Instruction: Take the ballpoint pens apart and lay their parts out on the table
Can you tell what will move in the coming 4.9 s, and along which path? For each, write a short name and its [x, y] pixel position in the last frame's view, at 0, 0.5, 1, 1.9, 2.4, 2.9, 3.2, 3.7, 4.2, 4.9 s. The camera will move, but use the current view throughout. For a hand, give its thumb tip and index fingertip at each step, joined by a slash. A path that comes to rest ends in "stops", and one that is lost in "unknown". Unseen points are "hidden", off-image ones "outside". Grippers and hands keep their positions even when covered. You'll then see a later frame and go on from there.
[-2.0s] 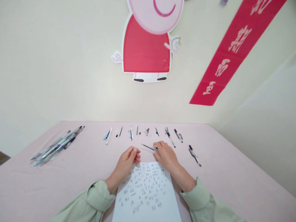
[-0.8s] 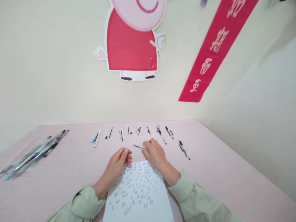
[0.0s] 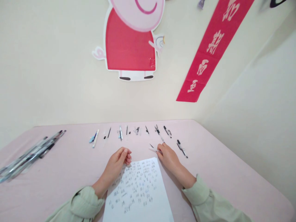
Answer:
black refill and clear barrel bunch: [155, 149] [173, 150] [175, 152] stops
clear ballpoint pen body: hidden hidden hidden hidden hidden hidden [30, 154] [96, 151] [130, 149] [131, 153]
left hand: [130, 149]/[131, 154] [131, 149]/[132, 154] [131, 149]/[132, 154] [130, 150]/[132, 155] [128, 150]/[130, 156] [102, 147]/[104, 148] [39, 157]/[36, 156] [93, 154]/[91, 154] [119, 156]/[120, 154] [123, 157]/[121, 164]
right hand: [158, 152]/[157, 152] [177, 154]/[175, 153] [179, 154]/[178, 155] [177, 142]/[173, 151] unknown

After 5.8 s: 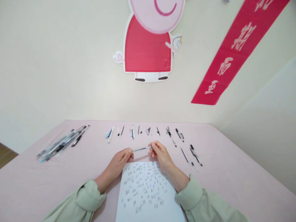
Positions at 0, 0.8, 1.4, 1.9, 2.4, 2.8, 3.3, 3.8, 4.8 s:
clear ballpoint pen body: [140, 149] [139, 149] [139, 148] [139, 149] [138, 148] [138, 148] [137, 150] [138, 149] [131, 151]
left hand: [133, 150]/[131, 160] [133, 152]/[134, 152] [131, 150]/[131, 151] [132, 150]/[131, 157] [130, 148]/[129, 154] [130, 148]/[128, 156] [131, 148]/[128, 160] [131, 148]/[127, 160] [129, 152]/[129, 152]
right hand: [152, 143]/[150, 146] [154, 142]/[149, 144] [153, 143]/[151, 144] [152, 144]/[150, 145] [151, 145]/[149, 146] [151, 146]/[149, 146] [150, 146]/[149, 146] [151, 145]/[149, 145] [163, 143]/[160, 144]

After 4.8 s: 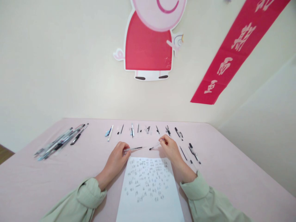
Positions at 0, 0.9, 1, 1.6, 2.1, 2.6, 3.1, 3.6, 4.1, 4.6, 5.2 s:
clear pen section with black end: [155, 147] [153, 149] [156, 148] [160, 151] [157, 152] [163, 153] [168, 154] [174, 156] stops
thin black ink refill: hidden hidden hidden hidden hidden hidden hidden hidden [144, 148] [167, 152] [171, 153]
right hand: [162, 142]/[160, 142] [158, 150]/[155, 149] [160, 150]/[158, 149] [165, 149]/[163, 148] [158, 151]/[158, 151] [157, 150]/[158, 149] [175, 153]/[174, 153] [174, 146]/[172, 145] [154, 151]/[151, 153] [177, 158]/[175, 164] [177, 163]/[178, 166]

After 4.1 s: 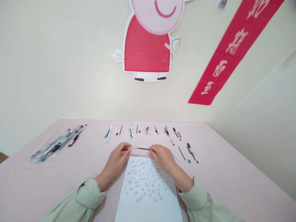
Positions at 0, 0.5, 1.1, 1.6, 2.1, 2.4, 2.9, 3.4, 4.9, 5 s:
clear ballpoint pen body: [132, 148] [130, 146] [130, 147] [130, 147] [129, 147] [147, 149] [174, 152] [174, 154] [175, 156] [175, 156]
thin black ink refill: [143, 149] [166, 152] [169, 153] hidden hidden hidden [170, 154] stops
left hand: [131, 149]/[131, 148] [130, 148]/[129, 147] [131, 148]/[130, 147] [130, 148]/[130, 148] [129, 148]/[129, 147] [136, 156]/[137, 153] [134, 155]/[134, 152] [131, 155]/[134, 155] [73, 144]/[69, 145] [73, 144]/[70, 146]
right hand: [153, 152]/[150, 153] [175, 157]/[174, 163] [176, 163]/[177, 166] [164, 152]/[163, 152] [165, 151]/[164, 153] [158, 158]/[154, 150] [176, 152]/[174, 153] [180, 153]/[178, 156] [133, 161]/[129, 161] [133, 161]/[129, 161]

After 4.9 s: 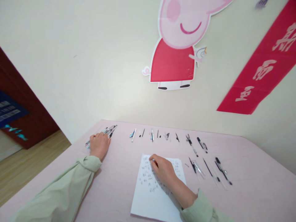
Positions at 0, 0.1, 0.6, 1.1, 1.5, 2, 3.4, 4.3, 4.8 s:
clear pen with black grip: [110, 135] [111, 136] [161, 147] [161, 150] [161, 150] [161, 150] [167, 145] [164, 146] [164, 147]
left hand: [110, 138]/[107, 139] [110, 139]/[107, 140] [149, 152]/[147, 153] [157, 157]/[158, 155] [157, 156]/[157, 161] [159, 156]/[158, 164] [158, 156]/[156, 157] [156, 153]/[155, 161] [155, 152]/[155, 160]
right hand: [153, 162]/[150, 162] [154, 162]/[150, 162] [160, 148]/[156, 148] [158, 149]/[156, 153] [158, 149]/[156, 154] [158, 150]/[156, 154] [165, 145]/[160, 146] [162, 147]/[156, 148] [162, 147]/[156, 149]

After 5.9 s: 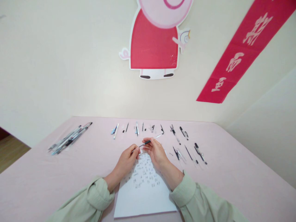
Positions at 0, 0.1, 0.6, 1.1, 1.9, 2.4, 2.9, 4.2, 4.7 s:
clear pen with black grip: [153, 139] [160, 137] [149, 142] [145, 147] [127, 157] [105, 144] [106, 145] [104, 154] [104, 154]
black ink refill with pen tip: [142, 146] [144, 144] [142, 145] [142, 154] [131, 159] hidden hidden [106, 153] [106, 153]
clear pen cap with black clip: [132, 152] [132, 151] [132, 153] [134, 154] [128, 159] hidden hidden [101, 150] [101, 150]
white and clear ballpoint pen: hidden hidden hidden hidden hidden hidden hidden [84, 130] [147, 143]
left hand: [140, 148]/[140, 155] [139, 147]/[139, 154] [140, 148]/[141, 155] [131, 141]/[138, 144] [131, 145]/[132, 145] [107, 145]/[107, 137] [106, 148]/[109, 141] [80, 134]/[78, 135] [143, 151]/[141, 153]
right hand: [152, 138]/[147, 140] [158, 135]/[153, 138] [146, 140]/[142, 142] [143, 144]/[144, 151] [144, 145]/[142, 147] [142, 147]/[140, 149] [142, 148]/[140, 150] [141, 149]/[139, 151] [154, 137]/[149, 140]

